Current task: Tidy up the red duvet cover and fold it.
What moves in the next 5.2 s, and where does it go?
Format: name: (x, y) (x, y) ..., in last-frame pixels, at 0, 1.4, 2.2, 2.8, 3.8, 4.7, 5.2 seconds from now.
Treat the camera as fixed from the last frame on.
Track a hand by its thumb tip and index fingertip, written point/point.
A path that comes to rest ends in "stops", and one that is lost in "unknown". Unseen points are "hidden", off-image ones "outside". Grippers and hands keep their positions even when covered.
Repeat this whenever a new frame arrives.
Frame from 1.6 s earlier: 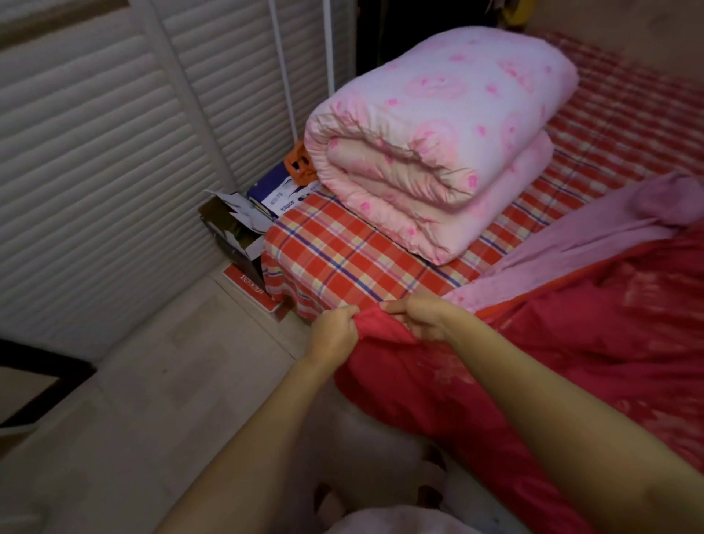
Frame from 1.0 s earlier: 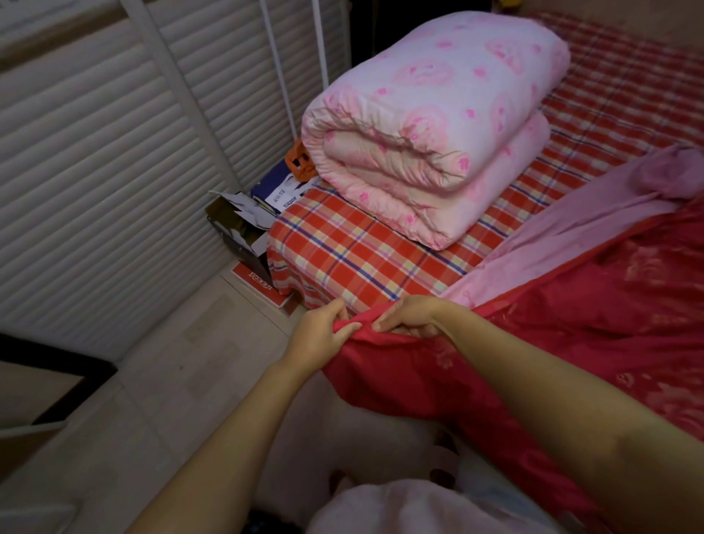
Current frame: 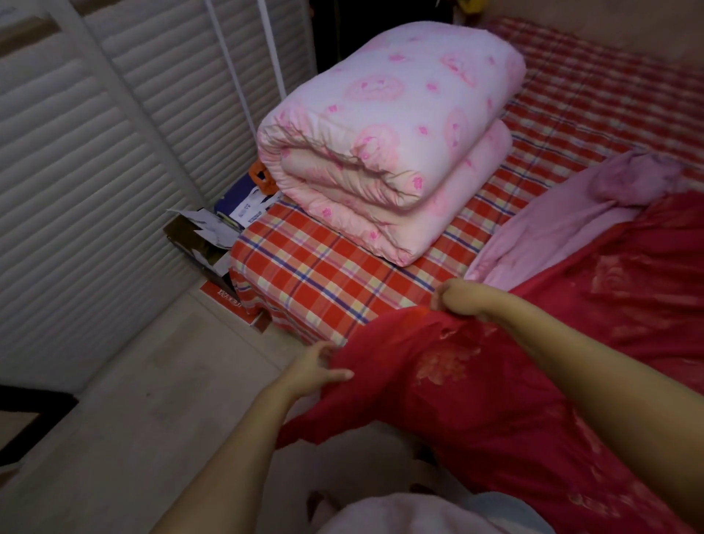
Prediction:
red duvet cover with pink lining: (539, 391) (659, 360) (676, 330) (606, 314) (618, 342) (565, 290) (592, 274)
left hand: (355, 373)/(342, 350) (485, 366)/(476, 344) (496, 354)/(491, 354) (475, 223)/(480, 216) (437, 294)/(450, 288) (429, 245)/(431, 254) (430, 267)/(443, 268)
right hand: (437, 305)/(431, 311) (494, 343)/(494, 349) (532, 349)/(533, 353) (522, 231)/(535, 240) unknown

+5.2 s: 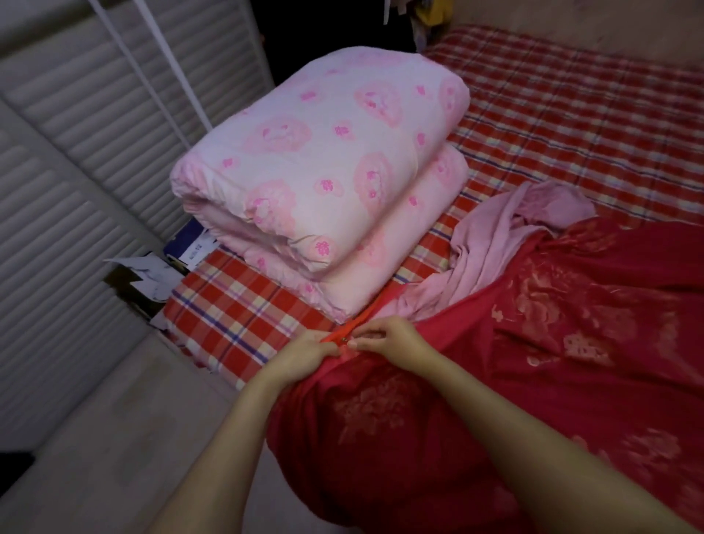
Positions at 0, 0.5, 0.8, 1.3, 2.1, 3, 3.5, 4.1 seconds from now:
red duvet cover with pink lining: (528, 363) (543, 388) (555, 400) (536, 407) (695, 330) outside outside outside
left hand: (338, 352)/(347, 357) (354, 368)/(356, 376) (345, 397)/(363, 365) (311, 423)/(313, 417) (495, 230)/(494, 249) (547, 205)/(513, 193) (554, 228)/(572, 237) (623, 255)/(606, 252)
right hand: (349, 350)/(350, 343) (353, 353)/(355, 354) (371, 369)/(376, 369) (486, 273)/(483, 271) (499, 319)/(502, 327) (564, 287)/(562, 288) (659, 229)/(633, 231) (591, 184)/(604, 182)

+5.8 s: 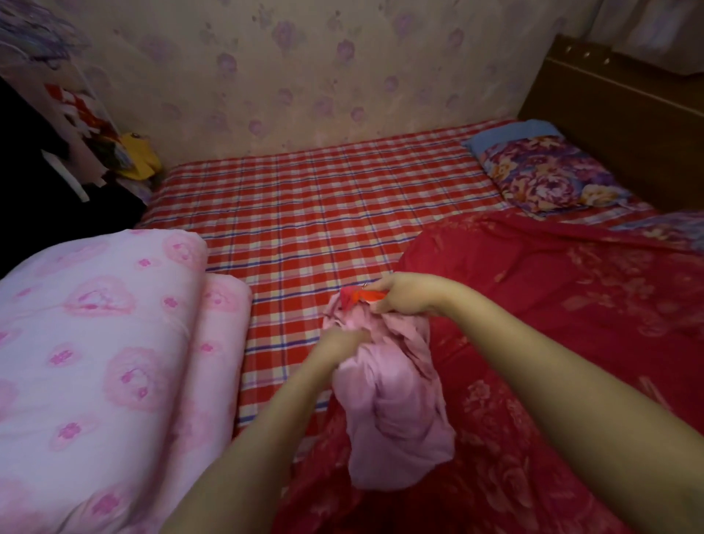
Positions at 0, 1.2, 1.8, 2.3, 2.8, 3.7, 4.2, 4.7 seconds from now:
red duvet cover with pink lining: (517, 385) (539, 371) (543, 374) (549, 372) (568, 374) (568, 360) (524, 375) (543, 378)
left hand: (370, 337)/(356, 342) (350, 328)/(352, 327) (367, 323)/(363, 326) (409, 346)/(412, 347) (402, 369)/(402, 372) (427, 372)/(432, 367) (366, 349)/(352, 320) (348, 320)/(341, 328)
right hand: (370, 311)/(359, 305) (408, 320)/(401, 321) (376, 324)/(374, 312) (419, 358)/(410, 347) (443, 346)/(437, 344) (407, 331)/(400, 335) (459, 295)/(453, 303) (464, 295)/(462, 296)

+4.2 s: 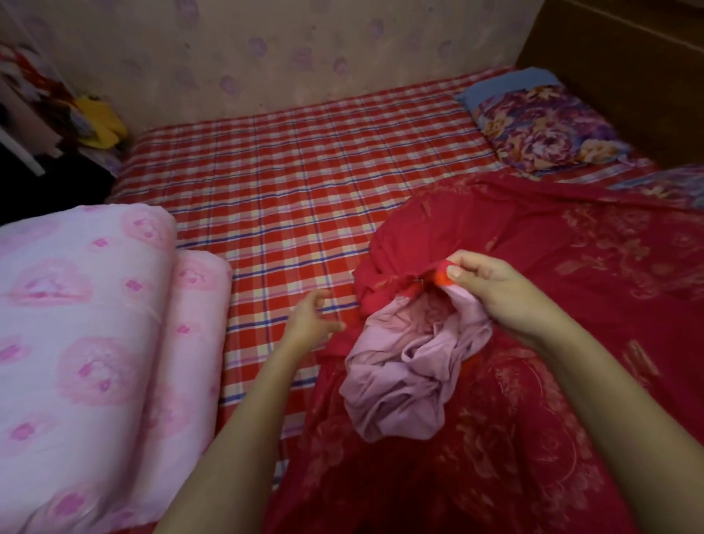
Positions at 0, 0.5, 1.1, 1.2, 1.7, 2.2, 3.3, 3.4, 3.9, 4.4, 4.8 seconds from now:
red duvet cover with pink lining: (512, 358) (533, 355) (502, 345) (488, 339) (439, 295) (451, 297) (428, 402) (425, 419) (415, 518) (359, 510) (364, 527)
left hand: (347, 328)/(333, 297) (328, 297)/(322, 305) (357, 369)/(359, 354) (332, 320)/(323, 314) (270, 150)/(253, 161) (274, 170)/(285, 143) (247, 428)/(263, 410) (238, 456)/(256, 442) outside/(191, 533) outside outside/(110, 506)
right hand: (442, 271)/(436, 280) (447, 271)/(445, 272) (365, 208)/(380, 212) (378, 205)/(396, 208) (384, 101)/(381, 122) (295, 318)/(286, 289) (262, 390)/(252, 379) (254, 398)/(245, 390) (222, 417)/(216, 428) (148, 376)/(153, 382) (169, 395)/(178, 404)

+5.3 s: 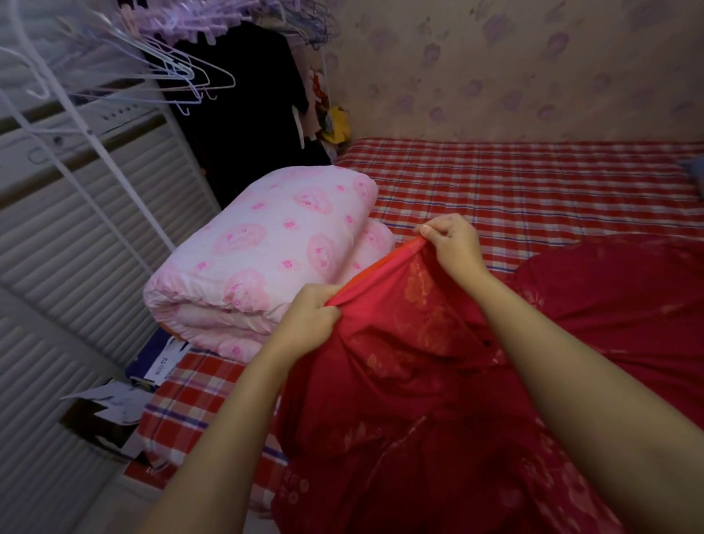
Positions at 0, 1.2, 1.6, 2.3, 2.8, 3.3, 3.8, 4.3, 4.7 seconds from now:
red duvet cover with pink lining: (473, 385) (546, 382) (543, 387) (458, 281) (417, 228) (544, 311) outside outside outside
left hand: (334, 325)/(349, 330) (341, 266)/(355, 248) (341, 271)/(355, 266) unknown
right hand: (419, 232)/(412, 233) (512, 304)/(522, 294) (497, 284)/(493, 295) unknown

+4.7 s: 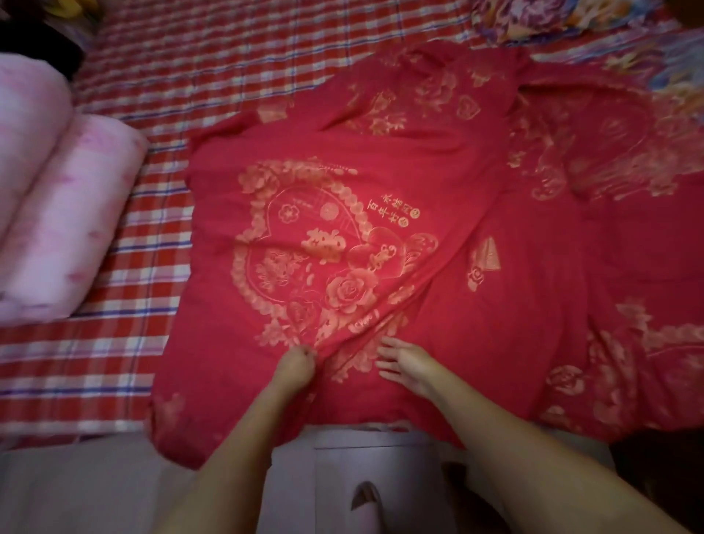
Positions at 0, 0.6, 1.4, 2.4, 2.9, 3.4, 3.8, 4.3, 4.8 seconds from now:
red duvet cover with pink lining: (424, 253) (448, 269) (467, 255) (443, 295) (430, 297) (419, 299) (435, 272) (454, 241) (490, 240)
left hand: (308, 358)/(308, 366) (283, 227)/(301, 217) (344, 391)/(304, 355) (378, 349)/(448, 409) unknown
right hand: (376, 351)/(376, 340) (292, 403)/(290, 379) (547, 313)/(565, 313) (554, 357)/(489, 297) unknown

